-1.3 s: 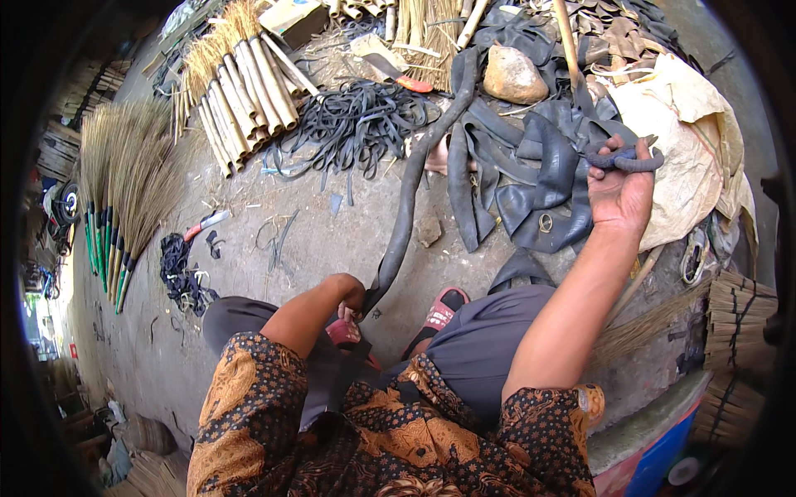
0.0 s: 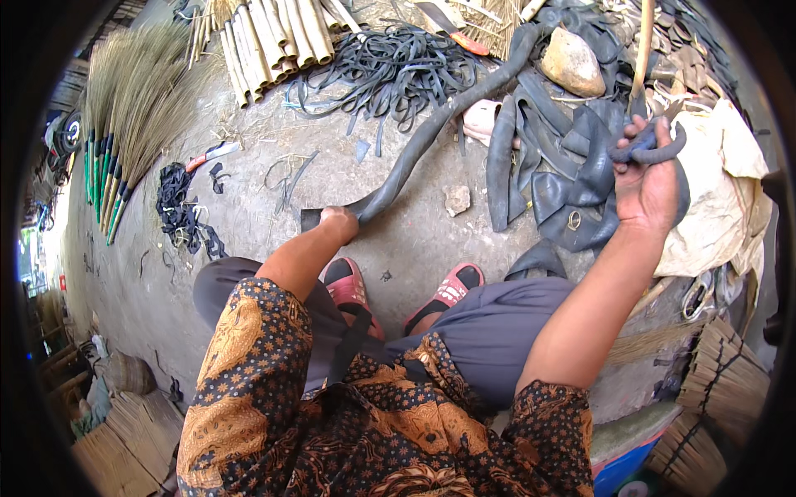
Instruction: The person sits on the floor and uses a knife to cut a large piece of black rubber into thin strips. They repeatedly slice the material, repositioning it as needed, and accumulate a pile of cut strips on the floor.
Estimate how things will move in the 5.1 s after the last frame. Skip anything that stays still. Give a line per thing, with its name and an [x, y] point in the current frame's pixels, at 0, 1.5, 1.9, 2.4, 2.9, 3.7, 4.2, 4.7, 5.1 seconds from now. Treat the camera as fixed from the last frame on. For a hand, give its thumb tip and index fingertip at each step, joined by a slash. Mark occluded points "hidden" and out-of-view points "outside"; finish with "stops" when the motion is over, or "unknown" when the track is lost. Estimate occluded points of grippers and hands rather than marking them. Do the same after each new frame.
large scissors with wrapped handles: [647, 139] [474, 137] [451, 134] [437, 129] [421, 127] [397, 103] [493, 92] [476, 150] [346, 217]
long black rubber inner tube: [429, 130] [438, 90] [451, 80] [446, 82] [442, 80] [482, 65] stops
wide piece of black rubber: hidden hidden hidden hidden hidden [354, 114] [409, 131] [361, 166] [290, 119]
left hand: [345, 234]/[345, 228] [401, 109]/[393, 118] [398, 108]/[389, 117] [394, 111]/[392, 118] [382, 121]/[379, 128] [359, 65]/[373, 77] [412, 184]/[390, 161] [351, 118]/[344, 110] [251, 83]/[257, 84]
right hand: [663, 120]/[638, 120] [467, 131]/[466, 151] [449, 129]/[444, 154] [438, 125]/[435, 150] [418, 147]/[419, 149] [367, 138]/[383, 117] [452, 87]/[461, 89] [449, 157]/[446, 171] [346, 241]/[343, 231]

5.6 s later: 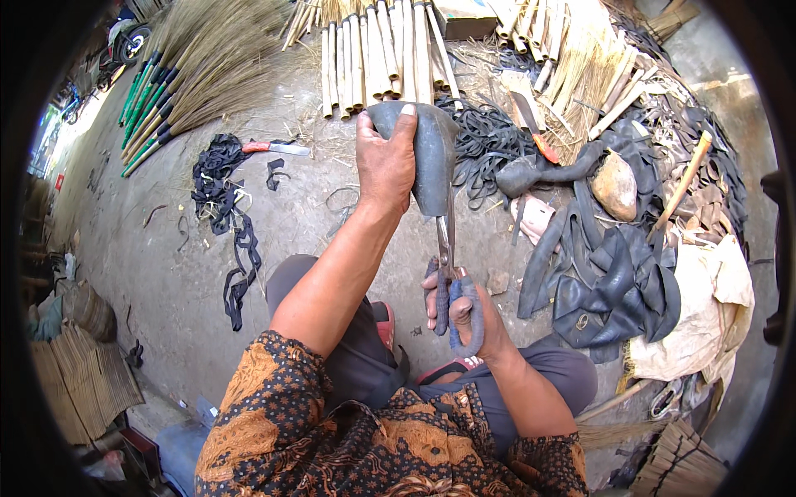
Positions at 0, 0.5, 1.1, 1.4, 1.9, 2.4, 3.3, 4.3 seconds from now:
large scissors with wrapped handles: [450, 273] [458, 274] [463, 273] [473, 267] [466, 270] [450, 284] [471, 277] [486, 268]
wide piece of black rubber: [425, 154] [429, 163] [440, 173] [447, 189] [457, 205] [445, 197] [460, 204] [473, 197]
left hand: [410, 109]/[397, 108] [413, 117]/[392, 113] [429, 130]/[417, 126] [438, 146]/[426, 140] [406, 125]/[437, 146] [420, 130]/[420, 133] [444, 148]/[434, 145] [459, 171]/[454, 159]
right hand: [461, 306]/[429, 286] [460, 301]/[434, 288] [456, 288]/[442, 287] [471, 282]/[444, 273] [454, 286]/[442, 285] [450, 303]/[432, 294] [463, 291]/[446, 286] [492, 281]/[461, 275]

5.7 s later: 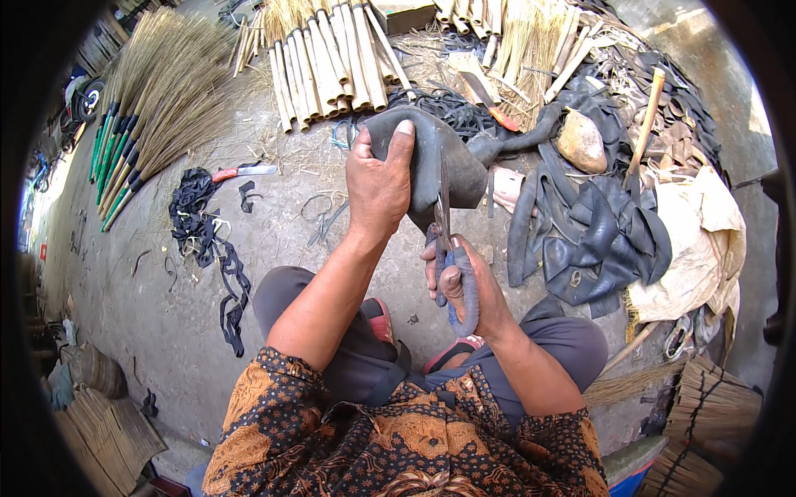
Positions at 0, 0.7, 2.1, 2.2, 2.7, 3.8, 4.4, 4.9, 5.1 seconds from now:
wide piece of black rubber: [427, 162] [428, 160] [411, 161] [410, 158] [422, 169] [406, 169] [418, 182] [419, 210] [423, 222]
left hand: [408, 127]/[410, 124] [413, 140]/[408, 127] [397, 123]/[394, 126] [395, 123]/[393, 124] [415, 139]/[414, 135] [388, 120]/[389, 121] [406, 137]/[411, 138] [417, 163]/[418, 160] [423, 172]/[426, 170]
right hand: [431, 266]/[430, 261] [459, 258]/[428, 251] [425, 286]/[429, 276] [425, 283]/[429, 274] [448, 262]/[425, 255] [434, 264]/[418, 265] [435, 258]/[423, 257] [449, 267]/[436, 265] [453, 268]/[440, 268]

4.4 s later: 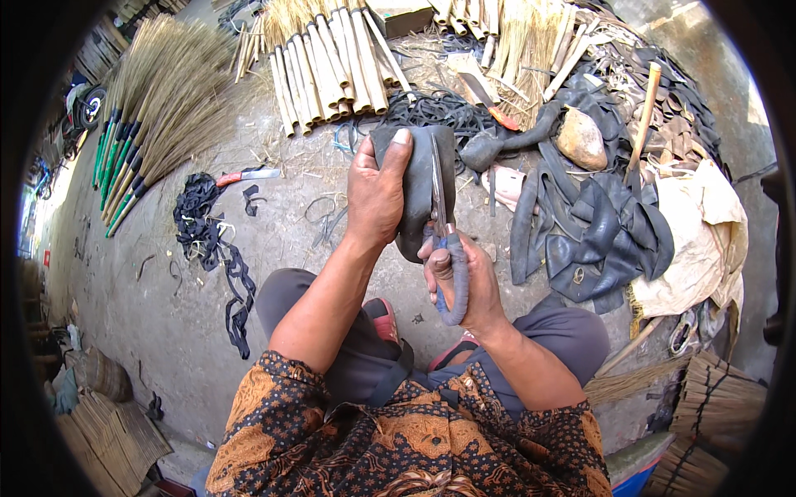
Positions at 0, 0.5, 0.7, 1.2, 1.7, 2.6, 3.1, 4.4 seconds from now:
large scissors with wrapped handles: [444, 231] [458, 240] [461, 244] [502, 246] [528, 213] [454, 248] [455, 243] [462, 233]
wide piece of black rubber: [418, 180] [420, 206] [424, 218] [464, 234] [475, 247] [399, 159] [407, 163] [427, 187]
black rubber offcut: hidden [450, 201] hidden hidden hidden [420, 222] [420, 222] hidden
left hand: [406, 136]/[410, 137] [416, 161]/[418, 158] [422, 170]/[425, 167] [467, 224]/[472, 212] [442, 196]/[454, 218] [411, 170]/[387, 147] [420, 176]/[401, 154] [445, 194]/[434, 174]
right hand: [436, 252]/[425, 253] [450, 261]/[438, 260] [454, 262]/[442, 264] [519, 225]/[478, 241] [495, 229]/[501, 230] [440, 270]/[439, 259] [445, 274]/[440, 259] [444, 254]/[448, 247]

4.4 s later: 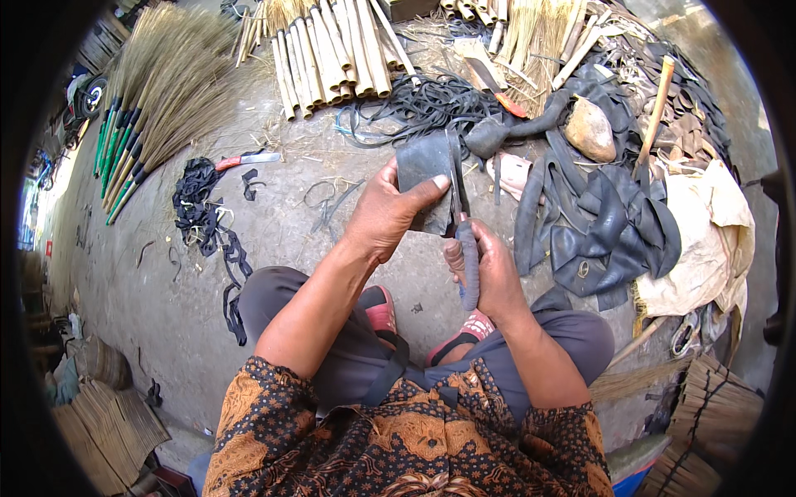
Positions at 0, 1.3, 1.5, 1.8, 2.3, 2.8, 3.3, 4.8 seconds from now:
large scissors with wrapped handles: [463, 221] [463, 222] [464, 223] [454, 231] [455, 232] [458, 223] [460, 226] [450, 240]
wide piece of black rubber: [427, 171] [428, 183] [430, 184] [423, 178] [423, 181] [427, 181] [426, 182] [403, 182]
thin black rubber strip: hidden hidden hidden hidden hidden [472, 194] [474, 196] [456, 191]
left hand: [445, 179]/[435, 158] [451, 181]/[442, 160] [452, 183]/[445, 165] [437, 170]/[430, 148] [433, 171]/[430, 151] [446, 192]/[430, 157] [446, 201]/[433, 165] [424, 188]/[417, 170]
right hand: [442, 243]/[449, 235] [438, 244]/[454, 225] [440, 247]/[454, 233] [430, 252]/[450, 231] [439, 256]/[451, 237] [438, 254]/[461, 238] [437, 258]/[466, 234] [431, 271]/[463, 248]

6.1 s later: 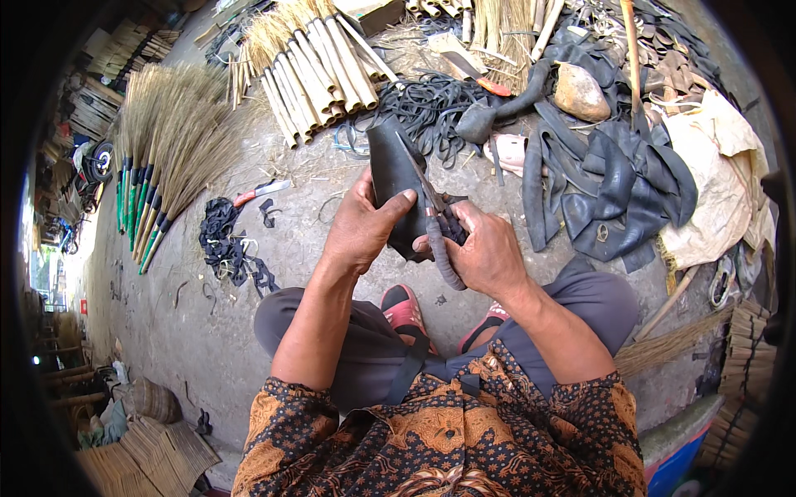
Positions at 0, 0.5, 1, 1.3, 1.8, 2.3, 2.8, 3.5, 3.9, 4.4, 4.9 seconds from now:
large scissors with wrapped handles: [434, 214] [443, 208] [460, 205] [514, 168] [533, 153] [450, 217] [448, 212] [444, 207] [453, 204] stops
wide piece of black rubber: [398, 184] [416, 199] [403, 199] [448, 187] [453, 203] [376, 141] [388, 146] [399, 153] [413, 160] [416, 168] [415, 172]
thin black rubber strip: [448, 199] [447, 184] [409, 209] [386, 224] [386, 224] [386, 224] [386, 224] [386, 224] [386, 224] [386, 224] hidden
left hand: [414, 196]/[405, 163] [430, 222]/[428, 189] [414, 186]/[404, 161] [458, 228]/[453, 210] [458, 208]/[464, 202] [398, 155]/[386, 141] [405, 160]/[396, 147] [415, 161]/[411, 143] [428, 171]/[424, 152] [433, 178]/[430, 153] [435, 176]/[428, 147]
right hand: [414, 248]/[453, 225] [423, 235]/[456, 221] [432, 235]/[444, 207] [477, 184]/[484, 170] [513, 156]/[511, 160] [437, 243]/[445, 232] [438, 244]/[441, 237] [427, 224]/[439, 222] [433, 221]/[446, 223] [430, 218]/[449, 220] [429, 221]/[447, 206]

